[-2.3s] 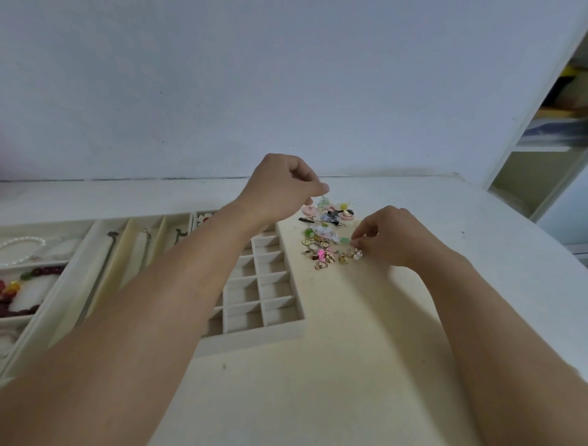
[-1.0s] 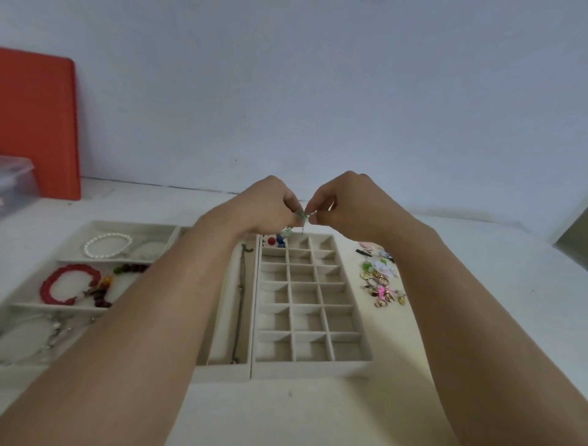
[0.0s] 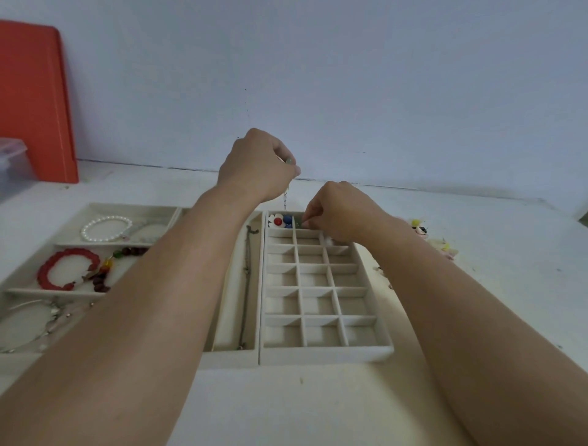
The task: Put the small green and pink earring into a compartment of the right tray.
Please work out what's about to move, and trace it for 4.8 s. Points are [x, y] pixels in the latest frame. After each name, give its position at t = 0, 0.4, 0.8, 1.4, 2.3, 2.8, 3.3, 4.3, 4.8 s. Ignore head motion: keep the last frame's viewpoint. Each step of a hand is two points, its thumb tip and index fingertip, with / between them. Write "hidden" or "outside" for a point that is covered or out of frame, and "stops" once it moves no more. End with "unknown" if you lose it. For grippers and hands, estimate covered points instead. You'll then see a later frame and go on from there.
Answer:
pale green dangling earring: [285, 194] [286, 194] [290, 190] [294, 190] [294, 189] [296, 189] [295, 188] [296, 189] [309, 187]
pale green dangling earring: [300, 223] [299, 225] [302, 225] [306, 225] [301, 211] [306, 222] [304, 214] [303, 223] [305, 224]
left hand: [296, 166]/[293, 168] [297, 165]/[294, 166] [299, 166]/[295, 165] [303, 168]/[295, 161] [303, 166]/[297, 159] [302, 167]/[299, 162] [304, 165]/[300, 160] [305, 165]/[301, 160] [318, 162]/[306, 163]
right hand: [307, 223]/[303, 224] [303, 222]/[307, 226] [304, 218]/[311, 230] [312, 221]/[311, 224] [316, 198]/[312, 203] [316, 220]/[308, 218] [324, 195]/[314, 200] [311, 217]/[317, 216] [320, 187]/[314, 177]

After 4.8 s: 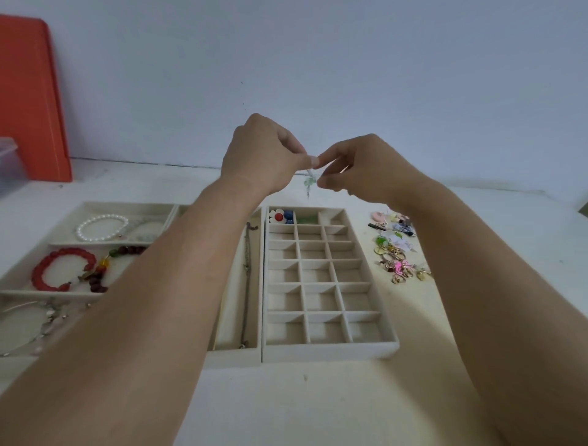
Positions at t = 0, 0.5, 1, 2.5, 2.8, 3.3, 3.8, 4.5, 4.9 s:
pale green dangling earring: [310, 181] [312, 180] [308, 209] [299, 217] [303, 201] [306, 196] [302, 200] [302, 220] [301, 220]
left hand: [318, 155]/[305, 157] [310, 154]/[303, 157] [307, 163]/[297, 158] [310, 168]/[299, 165] [303, 175]/[298, 167] [306, 200]/[302, 191] [288, 203]/[302, 194] [271, 202]/[292, 201] [292, 212]/[294, 211]
right hand: [320, 181]/[314, 171] [313, 188]/[308, 177] [308, 201]/[315, 198] [300, 216]/[311, 224] [305, 203]/[312, 210] [312, 199]/[308, 197] [304, 207]/[308, 207] [311, 216]/[303, 216] [310, 218]/[305, 221]

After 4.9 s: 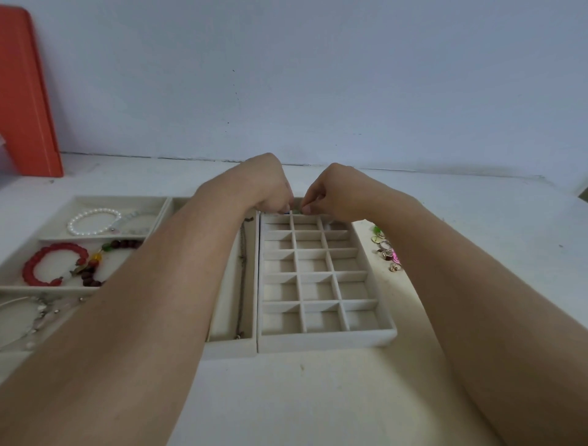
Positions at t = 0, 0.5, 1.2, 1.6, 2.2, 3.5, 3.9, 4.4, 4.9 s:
green leaf earring with pale pink flower: [378, 230] [378, 230] [378, 230] [378, 230] [378, 230] [384, 201] [366, 191] [359, 191] [354, 179]
green leaf earring with pale pink flower: [399, 230] [399, 230] [399, 230] [399, 230] [399, 230] [399, 230] [399, 230] [395, 232] [390, 191]
left hand: [287, 202]/[289, 202] [292, 203]/[295, 207] [290, 211]/[299, 211] [284, 208]/[301, 212] [307, 194]/[327, 192] [383, 196]/[384, 189] [373, 186]/[367, 183] [354, 185]/[373, 182] [385, 186]/[382, 180]
right hand: [306, 208]/[302, 211] [310, 208]/[306, 209] [322, 209]/[310, 210] [332, 203]/[308, 211] [375, 179]/[368, 175] [386, 187]/[386, 208] [401, 209]/[401, 213] [394, 229]/[391, 230] [394, 183]/[379, 187]

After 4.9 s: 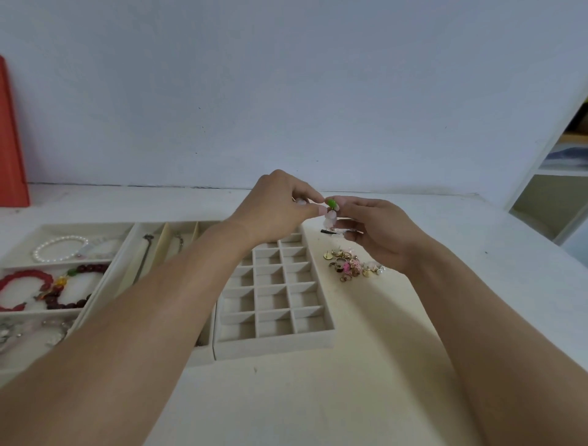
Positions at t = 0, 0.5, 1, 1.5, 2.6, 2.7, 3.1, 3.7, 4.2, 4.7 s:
green leaf earring with pale pink flower: [302, 201] [301, 197] [285, 194] [270, 191] [253, 183] [253, 183] [253, 183] [253, 184] [260, 192] [274, 206]
green leaf earring with pale pink flower: [332, 211] [327, 210] [322, 224] [294, 202] [282, 229] stops
left hand: [328, 207]/[327, 201] [333, 206]/[325, 203] [317, 209]/[319, 214] [287, 191]/[289, 198] [273, 189]/[272, 192] [273, 190]/[272, 192] [273, 191]/[272, 193] [274, 193]/[273, 194] [260, 192]/[269, 163] [277, 196]/[271, 148]
right hand: [337, 204]/[325, 208] [326, 209]/[328, 204] [320, 212]/[321, 215] [293, 196]/[291, 200] [279, 230]/[278, 227] [279, 230]/[278, 227] [280, 229]/[281, 228] [286, 228]/[284, 227] [288, 201]/[291, 203] [279, 192]/[277, 194]

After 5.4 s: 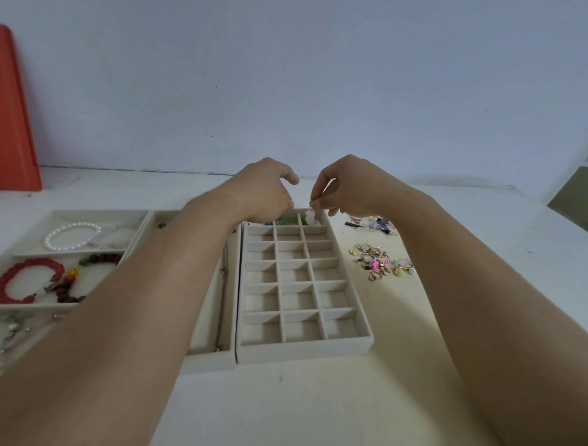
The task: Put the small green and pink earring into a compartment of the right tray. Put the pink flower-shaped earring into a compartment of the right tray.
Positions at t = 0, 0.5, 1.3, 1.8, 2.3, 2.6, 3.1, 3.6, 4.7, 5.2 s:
pink flower-shaped earring: [376, 264] [376, 264] [376, 264] [376, 264] [376, 264] [376, 264] [376, 264] [372, 261] [370, 229] [364, 228]
left hand: [286, 199]/[298, 178] [294, 202]/[298, 185] [293, 200]/[296, 185] [294, 199]/[298, 185] [317, 213]/[319, 194] [341, 228]/[345, 217] [355, 243]/[357, 235] [358, 245]/[360, 237] [370, 228]/[361, 239] [363, 225]/[357, 236]
right hand: [316, 206]/[318, 204] [314, 222]/[318, 220] [333, 213]/[323, 217] [341, 217]/[324, 220] [368, 204]/[364, 201] [383, 256]/[384, 253] [385, 256]/[384, 255] [378, 261]/[385, 255] [373, 235]/[377, 227] [372, 237]/[378, 223]

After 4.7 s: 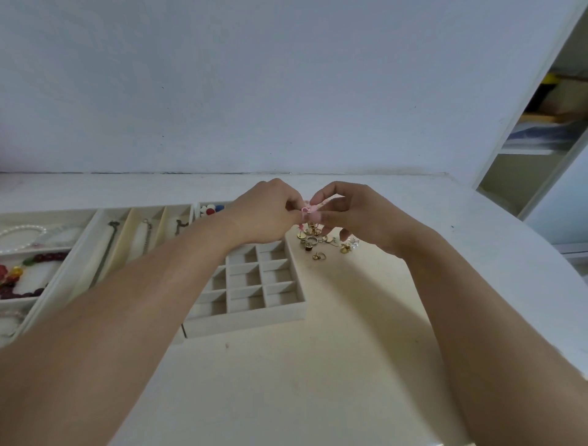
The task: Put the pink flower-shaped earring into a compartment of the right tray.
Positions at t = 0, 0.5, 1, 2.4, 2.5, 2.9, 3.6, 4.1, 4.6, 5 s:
pink flower-shaped earring: [309, 211] [304, 212] [295, 213] [303, 205] [302, 206] [307, 199] [297, 214] [299, 215] [310, 194] [305, 190]
pink flower-shaped earring: [343, 232] [343, 232] [343, 232] [343, 232] [343, 232] [342, 234] [337, 223] [305, 207] [321, 195] [305, 200]
left hand: [309, 211]/[303, 222] [303, 210]/[299, 220] [297, 208]/[295, 212] [297, 204]/[309, 207] [295, 203]/[311, 206] [313, 197]/[310, 201] [289, 200]/[310, 202] [307, 200]/[308, 219] [312, 185]/[304, 195] [309, 177]/[298, 189]
right hand: [309, 217]/[316, 210] [310, 219]/[316, 206] [329, 242]/[329, 229] [347, 224]/[348, 225] [344, 231]/[344, 230] [338, 234]/[346, 232] [346, 217]/[343, 215] [314, 204]/[317, 205] [322, 189]/[322, 181] [315, 199]/[304, 185]

